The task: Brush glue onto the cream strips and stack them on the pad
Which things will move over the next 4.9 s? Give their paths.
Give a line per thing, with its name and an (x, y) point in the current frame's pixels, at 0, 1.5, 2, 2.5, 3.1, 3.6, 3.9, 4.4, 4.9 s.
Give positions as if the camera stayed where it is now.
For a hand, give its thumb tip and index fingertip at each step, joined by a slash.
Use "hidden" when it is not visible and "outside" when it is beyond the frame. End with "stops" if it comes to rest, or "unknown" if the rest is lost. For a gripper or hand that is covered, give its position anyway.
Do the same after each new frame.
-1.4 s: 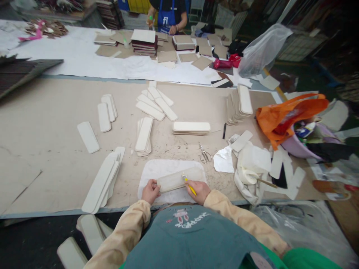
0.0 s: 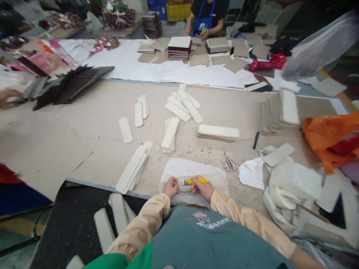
yellow-handled glue brush: (195, 182) (234, 178) (241, 193) (232, 181) (227, 178) (214, 180) (212, 181) (233, 178) (241, 174)
cream rounded strip: hidden (171, 170) (212, 197) (203, 182) (202, 181) (196, 182) (196, 182) (205, 182) (217, 180)
left hand: (181, 183)/(180, 182) (164, 176)/(161, 177) (201, 198)/(198, 197) (183, 184)/(179, 182) (181, 183)/(178, 181) (182, 182)/(179, 179) (183, 182)/(179, 179) (187, 183)/(182, 182) (215, 171)/(207, 168)
right hand: (194, 179)/(193, 181) (226, 182)/(228, 178) (231, 192)/(237, 194) (224, 180)/(229, 181) (221, 177)/(224, 178) (214, 185)/(211, 185) (212, 186)/(209, 186) (227, 180)/(229, 179) (235, 175)/(236, 173)

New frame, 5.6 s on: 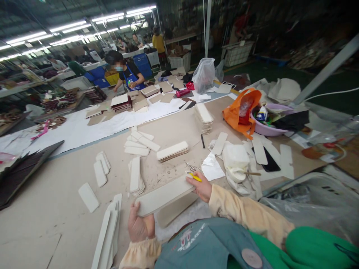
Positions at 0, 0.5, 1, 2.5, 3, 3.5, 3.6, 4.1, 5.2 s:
yellow-handled glue brush: (194, 176) (193, 173) (192, 168) (194, 162) (195, 163) (196, 161) (197, 161) (200, 161) (196, 158)
cream rounded strip: (165, 194) (164, 195) (166, 191) (174, 187) (175, 188) (174, 189) (175, 189) (179, 189) (183, 188)
left hand: (140, 200)/(140, 198) (140, 204)/(139, 202) (144, 202)/(141, 200) (158, 200)/(160, 195) (156, 205)/(158, 195) (159, 204)/(160, 196) (160, 204)/(161, 196) (162, 204)/(166, 200) (177, 193)/(180, 197)
right hand: (187, 178)/(194, 177) (186, 178)/(193, 173) (186, 172)/(191, 168) (187, 167)/(195, 162) (188, 168)/(196, 163) (187, 166)/(196, 162) (188, 165)/(196, 162) (191, 164)/(200, 161) (188, 163)/(196, 160)

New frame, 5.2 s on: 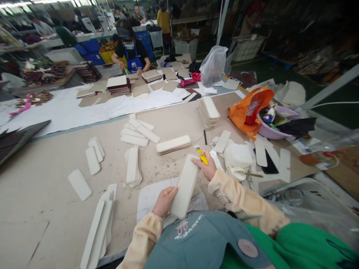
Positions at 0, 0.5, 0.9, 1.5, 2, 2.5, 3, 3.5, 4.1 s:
yellow-handled glue brush: (202, 155) (202, 148) (195, 134) (193, 135) (197, 141) (226, 171) (259, 180) (255, 176) (256, 186)
cream rounded strip: (186, 185) (179, 166) (174, 145) stops
left hand: (180, 190)/(182, 194) (163, 173)/(165, 177) (158, 146)/(157, 147) (159, 142)/(157, 145) (151, 156)/(151, 157) (162, 211)/(157, 204) (164, 215)/(157, 203) (164, 211)/(157, 203) (163, 209)/(156, 204)
right hand: (193, 160)/(202, 157) (194, 149)/(201, 149) (188, 135)/(194, 136) (187, 136)/(191, 136) (192, 144)/(196, 144) (223, 170)/(222, 171) (257, 177)/(254, 179) (250, 174)/(247, 175) (253, 186)/(247, 184)

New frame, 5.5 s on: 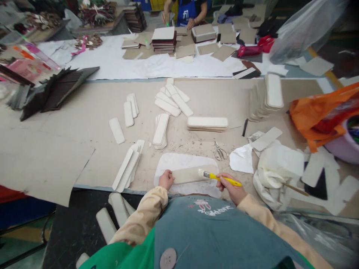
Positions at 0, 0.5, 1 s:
yellow-handled glue brush: (221, 178) (189, 175) (188, 175)
right hand: (221, 178)/(217, 178) (188, 174)/(187, 176) (187, 175)/(186, 175)

